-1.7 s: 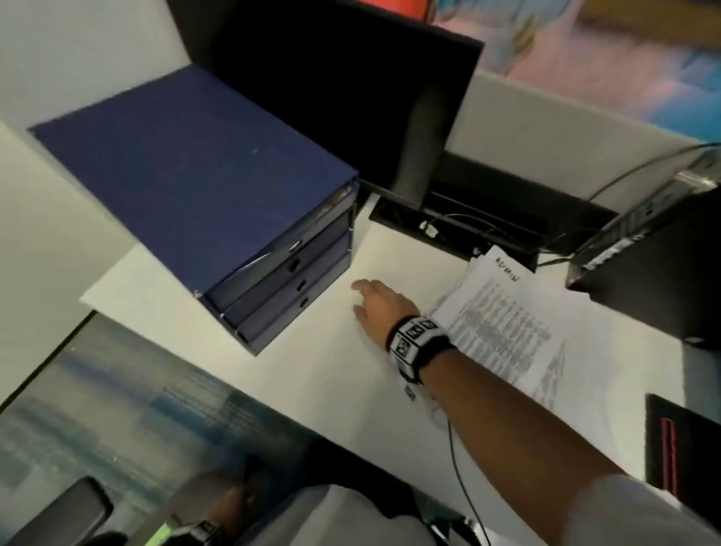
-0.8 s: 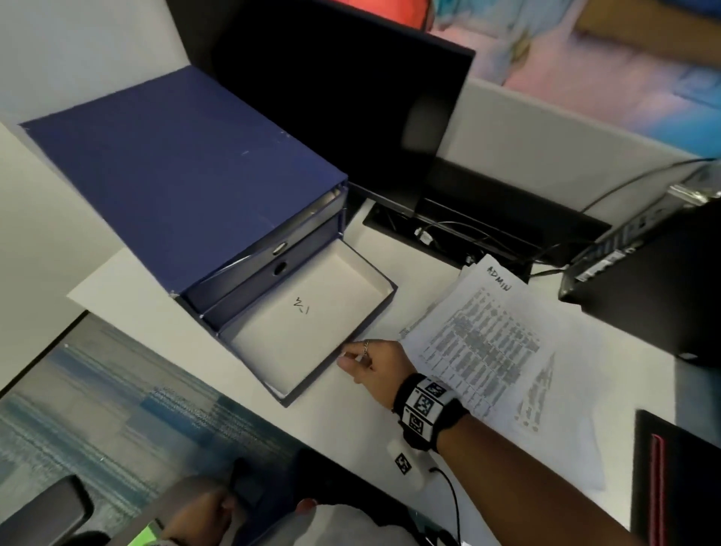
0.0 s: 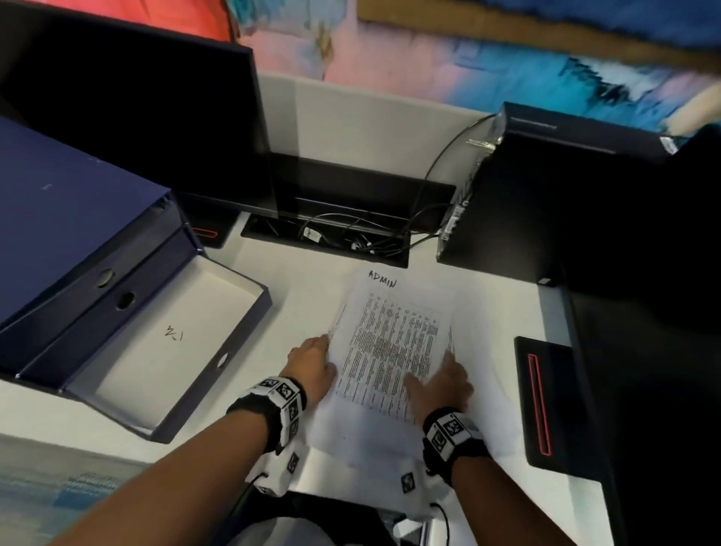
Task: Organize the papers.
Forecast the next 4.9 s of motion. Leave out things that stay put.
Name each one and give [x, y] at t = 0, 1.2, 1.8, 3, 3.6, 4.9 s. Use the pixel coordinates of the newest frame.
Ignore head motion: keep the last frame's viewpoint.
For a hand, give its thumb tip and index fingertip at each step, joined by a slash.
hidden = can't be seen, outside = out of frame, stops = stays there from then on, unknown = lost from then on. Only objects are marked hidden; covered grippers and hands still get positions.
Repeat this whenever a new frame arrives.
stack of printed papers: [389, 355] [341, 288] [341, 299] [343, 282] [329, 285] [372, 353]
left hand: [328, 362]/[328, 346] [293, 284]/[294, 289] [293, 295]/[295, 299] [300, 282]/[297, 281] [286, 285]/[287, 281] [321, 309]/[315, 324]
right hand: [408, 374]/[451, 351] [410, 357]/[470, 350] [445, 349]/[465, 351] [390, 370]/[420, 360] [406, 364]/[469, 352] [434, 354]/[448, 339]

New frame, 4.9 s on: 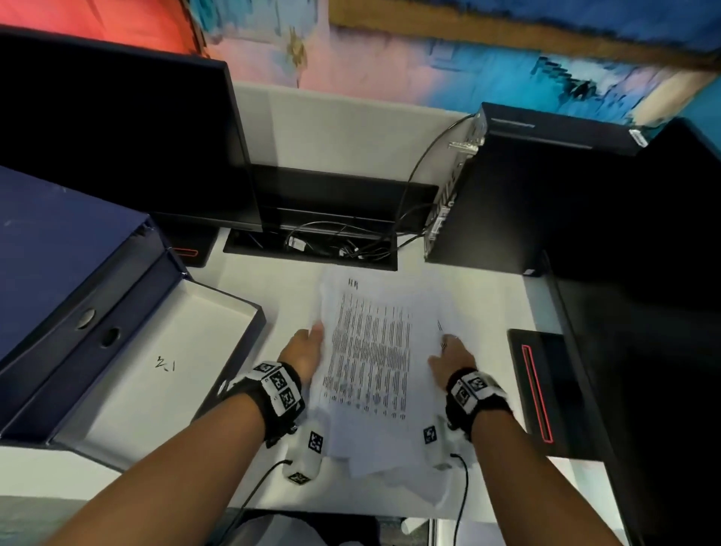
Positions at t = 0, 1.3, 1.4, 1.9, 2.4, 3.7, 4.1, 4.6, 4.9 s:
stack of printed papers: [372, 360] [318, 310] [320, 312] [314, 317] [360, 360] [387, 285] [387, 309] [356, 259] [334, 253]
left hand: [318, 323]/[312, 337] [284, 310]/[282, 295] [285, 311]/[283, 295] [279, 316]/[276, 300] [324, 342]/[323, 334] [332, 292]/[305, 311] [351, 322]/[341, 296] [315, 270]/[306, 271] [298, 266]/[291, 261]
right hand: [433, 355]/[445, 338] [409, 362]/[452, 341] [401, 366]/[451, 341] [457, 336]/[461, 331] [541, 250]/[537, 243] [433, 292]/[450, 273] [419, 312]/[434, 294] [388, 367]/[449, 346] [411, 365]/[442, 345]

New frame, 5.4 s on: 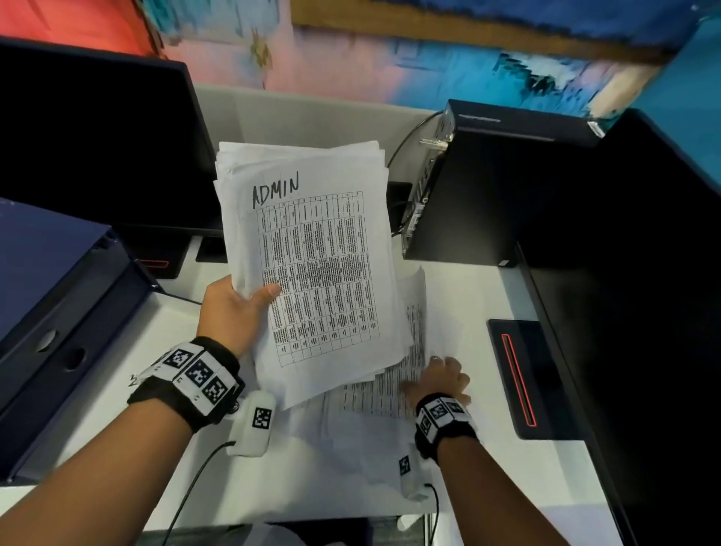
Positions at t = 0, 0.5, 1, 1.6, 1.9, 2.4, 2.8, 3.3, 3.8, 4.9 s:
stack of printed papers: [315, 272] [314, 277] [328, 312] [362, 343] [340, 341] [312, 288] [321, 302] [326, 350] [345, 346] [316, 310]
left hand: [277, 282]/[268, 278] [276, 288]/[267, 283] [289, 312]/[277, 316] [288, 328]/[294, 346] [297, 345]/[287, 331] [268, 296]/[261, 282] [276, 311]/[271, 293] [301, 342]/[293, 340] [298, 340]/[290, 330] [266, 318]/[260, 305]
right hand: [402, 381]/[432, 362] [394, 379]/[428, 359] [446, 338]/[460, 314] [418, 336]/[431, 315] [408, 349]/[419, 329] [400, 367]/[439, 340] [435, 342]/[443, 337] [451, 289]/[457, 296] [407, 348]/[429, 335] [400, 365]/[431, 346]

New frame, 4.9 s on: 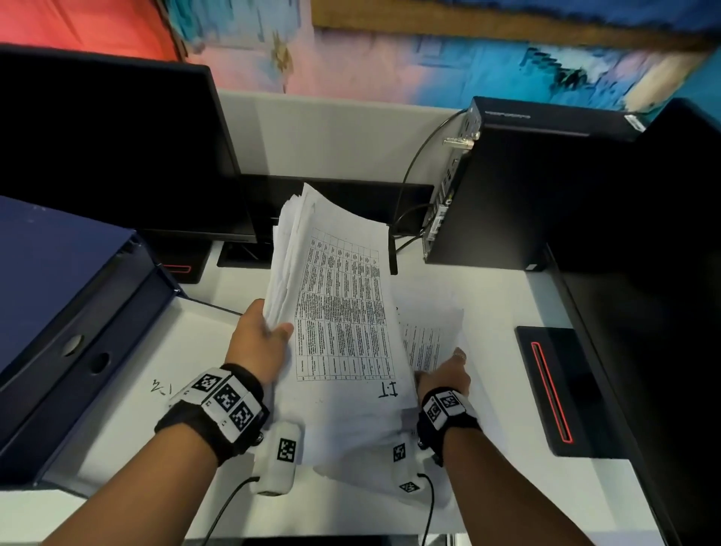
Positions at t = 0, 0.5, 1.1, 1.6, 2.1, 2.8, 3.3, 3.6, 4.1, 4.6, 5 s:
stack of printed papers: [338, 315] [372, 373] [375, 358] [384, 304] [329, 238] [308, 228] [303, 225] [306, 224] [323, 272] [354, 368] [377, 355]
left hand: [287, 323]/[281, 310] [327, 363]/[304, 347] [338, 356]/[313, 333] [342, 311]/[321, 279] [293, 266]/[284, 257] [273, 257]/[264, 241] [272, 253]/[263, 241] [276, 254]/[268, 242] [294, 280]/[289, 276] [322, 356]/[295, 353] [316, 327]/[303, 341]
right hand: [424, 373]/[456, 353] [536, 240]/[544, 239] [405, 355]/[436, 330] [428, 291]/[441, 270] [396, 344]/[460, 342] [402, 356]/[430, 352] [435, 361]/[460, 353] [407, 372]/[453, 346] [460, 344]/[467, 343] [531, 268]/[530, 274] [437, 357]/[432, 328]

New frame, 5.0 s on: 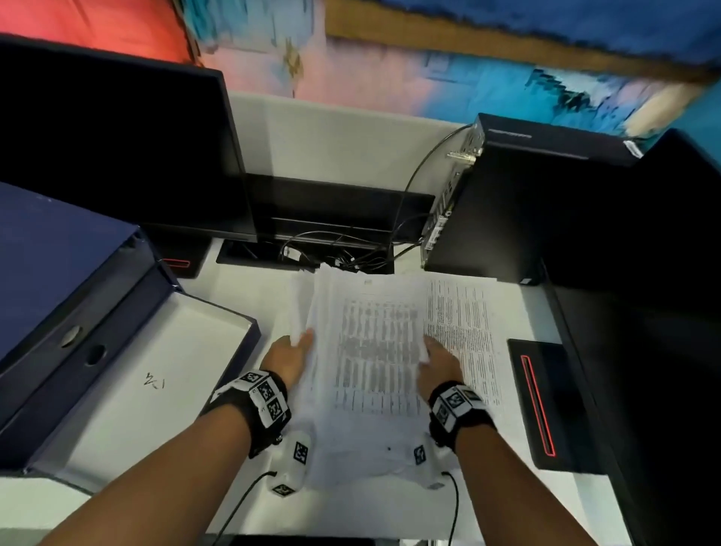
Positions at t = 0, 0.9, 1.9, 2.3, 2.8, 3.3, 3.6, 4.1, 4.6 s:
stack of printed papers: [370, 360] [313, 242] [347, 322] [342, 378] [354, 362] [367, 319] [385, 240] [380, 289] [375, 303]
left hand: [311, 329]/[297, 343] [247, 255]/[242, 239] [288, 314]/[286, 304] [313, 356]/[306, 355] [323, 346]/[286, 340] [325, 315]/[306, 288] [308, 269]/[308, 238] [331, 286]/[314, 255] [334, 316]/[332, 293]
right hand: [428, 366]/[425, 337] [424, 362]/[432, 350] [485, 318]/[491, 314] [481, 301]/[488, 289] [407, 348]/[422, 325] [401, 320]/[430, 296] [431, 275]/[444, 259] [423, 292]/[438, 268] [413, 292]/[431, 271]

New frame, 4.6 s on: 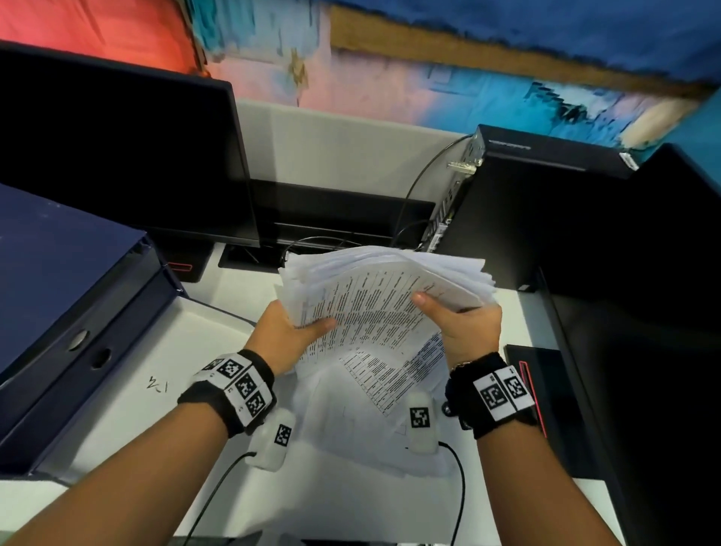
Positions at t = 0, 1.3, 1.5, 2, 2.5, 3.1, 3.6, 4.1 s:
stack of printed papers: [377, 310] [305, 218] [323, 258] [347, 390] [369, 372] [368, 373] [390, 276] [381, 322]
left hand: [337, 321]/[335, 299] [264, 242]/[263, 235] [274, 263]/[273, 270] [319, 354]/[303, 361] [331, 356]/[290, 350] [325, 354]/[314, 350] [319, 282]/[319, 263] [323, 245]/[320, 222]
right hand: [415, 299]/[432, 279] [408, 378]/[429, 371] [447, 357]/[450, 353] [509, 296]/[515, 286] [413, 369]/[426, 352] [407, 377]/[422, 365] [431, 301]/[445, 284] [448, 261]/[450, 256]

